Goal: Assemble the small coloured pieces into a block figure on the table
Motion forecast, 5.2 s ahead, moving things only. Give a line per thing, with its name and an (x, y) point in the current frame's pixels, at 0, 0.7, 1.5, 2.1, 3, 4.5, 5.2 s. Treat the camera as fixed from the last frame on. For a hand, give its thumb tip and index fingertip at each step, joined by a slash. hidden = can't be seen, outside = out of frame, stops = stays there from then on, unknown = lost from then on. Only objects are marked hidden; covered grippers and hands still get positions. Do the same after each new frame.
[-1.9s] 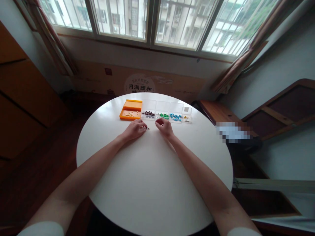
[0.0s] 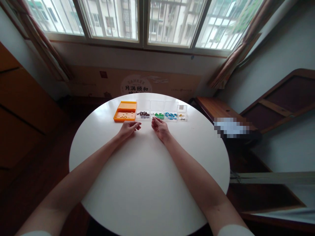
orange plastic box: (125, 112) (125, 112) (125, 112) (125, 112) (125, 111) (122, 122) (119, 128)
left hand: (141, 123)/(141, 125) (140, 121)/(140, 124) (143, 126)/(141, 130) (142, 125)/(142, 127) (131, 122)/(133, 118) (88, 106)/(91, 102) (102, 107)/(105, 105)
right hand: (152, 117)/(154, 118) (145, 118)/(147, 117) (141, 127)/(141, 125) (144, 126)/(144, 125) (141, 106)/(141, 109) (122, 102)/(122, 103) (123, 138)/(124, 127)

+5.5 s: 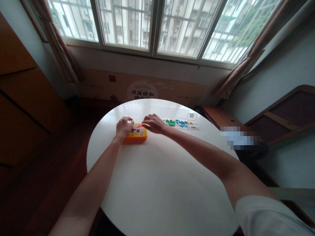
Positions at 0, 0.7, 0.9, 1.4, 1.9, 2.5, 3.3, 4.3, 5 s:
orange plastic box: (136, 134) (136, 134) (136, 134) (136, 134) (136, 134) (145, 136) (146, 138) (155, 140) (155, 140)
clear box of dark pieces: (155, 121) (156, 124) (154, 125) (153, 124) (155, 121) (147, 129) (147, 130) (160, 136) (160, 136)
clear box of green pieces: (169, 122) (169, 122) (169, 122) (169, 122) (169, 122) (169, 122) (170, 127) (171, 124) (157, 129)
left hand: (132, 121)/(132, 121) (131, 120)/(131, 119) (131, 121)/(132, 120) (133, 118)/(133, 120) (132, 119)/(128, 124) (145, 125)/(142, 120) (148, 133)/(147, 122) (153, 134)/(149, 121) (154, 134)/(153, 122)
right hand: (142, 126)/(142, 125) (157, 115)/(153, 114) (153, 123)/(152, 120) (151, 132)/(149, 122) (152, 125)/(150, 116) (158, 114)/(156, 107) (168, 125)/(167, 120) (169, 127)/(166, 119) (172, 113)/(170, 107)

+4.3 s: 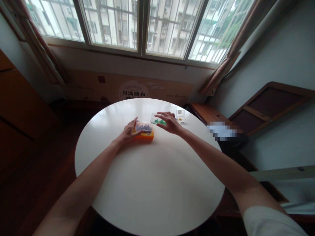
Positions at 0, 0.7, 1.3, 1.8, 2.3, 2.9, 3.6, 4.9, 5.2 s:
orange plastic box: (144, 136) (144, 136) (144, 136) (144, 136) (144, 136) (144, 136) (144, 136) (148, 130) (165, 122)
clear box of dark pieces: (144, 128) (144, 128) (144, 128) (144, 128) (144, 128) (144, 128) (144, 128) (153, 127) (170, 121)
clear box of green pieces: (159, 120) (146, 125) (146, 125) (146, 125) (147, 129) (147, 129) (147, 129) (153, 124) (170, 117)
clear box for blue pieces: hidden (169, 118) (170, 119) (171, 124) (147, 121) (147, 121) (147, 121) (153, 119) (171, 112)
small clear box for yellow pieces: (180, 117) (180, 117) (180, 117) (180, 117) (180, 117) (181, 117) (178, 122) (153, 112) (171, 107)
bunch of small blue pieces: (169, 119) (169, 119) (170, 120) (171, 125) (147, 121) (147, 121) (147, 121) (153, 119) (171, 113)
left hand: (143, 131)/(139, 118) (144, 131)/(143, 119) (144, 129)/(143, 120) (143, 129)/(143, 119) (144, 129)/(136, 112) (144, 128)/(140, 115) (143, 128)/(138, 114) (122, 116)/(118, 107) (130, 118)/(127, 110)
right hand: (158, 124)/(155, 116) (160, 110)/(158, 105) (169, 118)/(169, 115) (170, 128)/(167, 121) (144, 125)/(142, 116) (179, 117)/(178, 111) (178, 125)/(179, 119) (141, 145)/(140, 133) (160, 132)/(159, 127)

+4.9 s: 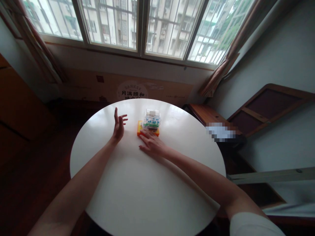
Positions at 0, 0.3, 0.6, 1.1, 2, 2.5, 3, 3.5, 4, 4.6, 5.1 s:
orange plastic box: (147, 131) (164, 123) (172, 121) (176, 120) (176, 120) (176, 120) (175, 120) (168, 123) stops
clear box of dark pieces: (152, 128) (169, 122) (177, 119) (179, 117) (179, 117) (179, 117) (179, 118) (172, 120) stops
clear box of green pieces: (152, 125) (169, 119) (177, 116) (180, 114) (180, 114) (180, 114) (180, 114) (173, 117) stops
clear box for blue pieces: (152, 120) (170, 113) (179, 112) (182, 110) (182, 110) (182, 110) (182, 110) (174, 112) stops
small clear box for yellow pieces: (152, 113) (170, 108) (179, 106) (182, 105) (182, 105) (182, 105) (182, 105) (175, 108) (175, 109) (140, 129) (138, 130)
bunch of small blue pieces: (152, 121) (170, 115) (179, 112) (181, 111) (181, 111) (181, 111) (181, 110) (174, 113) stops
left hand: (120, 117)/(115, 108) (128, 120)/(125, 111) (132, 122)/(130, 113) (139, 129)/(136, 118) (142, 137)/(138, 126) unknown
right hand: (139, 147)/(139, 135) (159, 134)/(158, 128) (168, 128)/(166, 125) (163, 125)/(162, 122) unknown

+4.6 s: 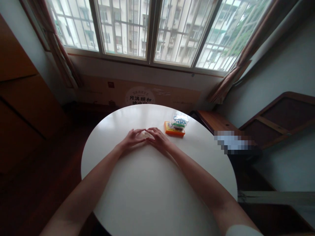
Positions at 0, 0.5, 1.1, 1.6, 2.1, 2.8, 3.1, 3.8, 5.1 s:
small clear box for yellow pieces: (146, 134) (145, 135) (147, 133) (140, 127) (142, 128) (145, 131) (142, 126) (130, 125) (131, 126)
left hand: (146, 140)/(146, 130) (146, 139)/(145, 131) (146, 140)/(146, 133) (140, 131)/(140, 125) (137, 134)/(143, 129) (137, 134)/(146, 133) (133, 133)/(143, 128) (130, 130)/(125, 119) (138, 130)/(138, 123)
right hand: (147, 139)/(145, 130) (148, 138)/(146, 134) (148, 122)/(147, 123) (145, 132)/(144, 125) (142, 137)/(141, 130) (142, 137)/(140, 133) (143, 137)/(140, 132) (142, 137)/(140, 134) (172, 118)/(176, 111)

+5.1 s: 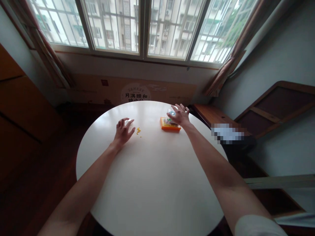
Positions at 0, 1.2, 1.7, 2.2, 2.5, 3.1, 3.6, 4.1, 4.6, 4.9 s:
clear box for blue pieces: (173, 113) (148, 137) (148, 137) (147, 137) (146, 137) (151, 133) (137, 132) (146, 132) (145, 136) (139, 124)
bunch of small blue pieces: (173, 113) (148, 138) (148, 137) (147, 137) (146, 137) (151, 137) (135, 130) (140, 138) stops
left hand: (134, 128)/(133, 120) (149, 143)/(151, 132) (149, 142)/(150, 132) (149, 139)/(150, 133) (150, 140)/(149, 134) (149, 143)/(150, 131) (137, 135)/(138, 123) (140, 140)/(148, 129) (136, 139)/(148, 139) (139, 130)/(135, 114)
right hand: (167, 113)/(170, 106) (151, 142)/(148, 134) (151, 139)/(149, 133) (151, 140)/(149, 137) (153, 139)/(149, 137) (158, 120)/(155, 120) (141, 139)/(142, 133) (138, 143)/(141, 133) stops

